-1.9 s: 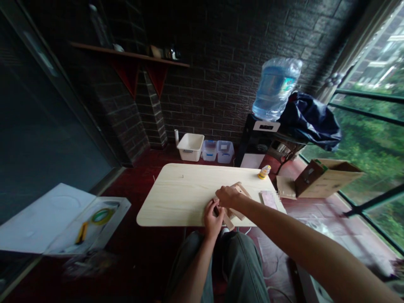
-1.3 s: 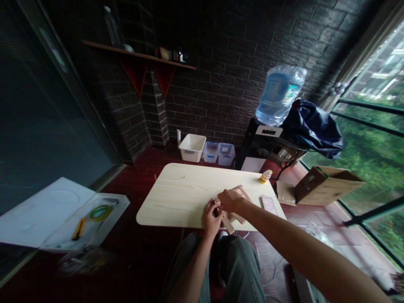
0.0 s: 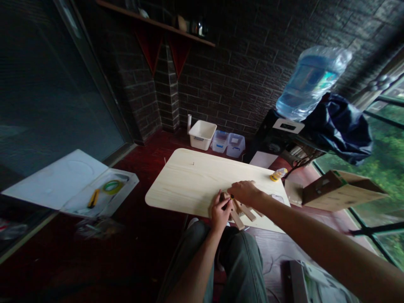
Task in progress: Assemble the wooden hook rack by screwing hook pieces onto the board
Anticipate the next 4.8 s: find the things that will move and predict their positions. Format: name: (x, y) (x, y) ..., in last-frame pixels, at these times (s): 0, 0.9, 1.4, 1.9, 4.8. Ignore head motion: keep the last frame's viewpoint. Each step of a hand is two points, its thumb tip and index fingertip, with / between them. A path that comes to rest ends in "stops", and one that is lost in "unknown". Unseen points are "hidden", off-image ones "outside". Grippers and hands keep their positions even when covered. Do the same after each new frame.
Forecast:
wooden hook rack: (238, 205) (237, 205) (238, 205) (239, 203) (245, 200)

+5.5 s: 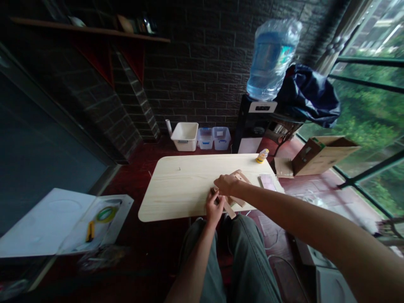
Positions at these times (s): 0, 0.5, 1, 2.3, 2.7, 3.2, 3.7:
left hand: (222, 197)/(220, 191) (218, 190)/(212, 184) (222, 204)/(220, 195) (231, 207)/(231, 204) (232, 209)/(231, 204) (234, 207)/(233, 204) (232, 209)/(230, 203)

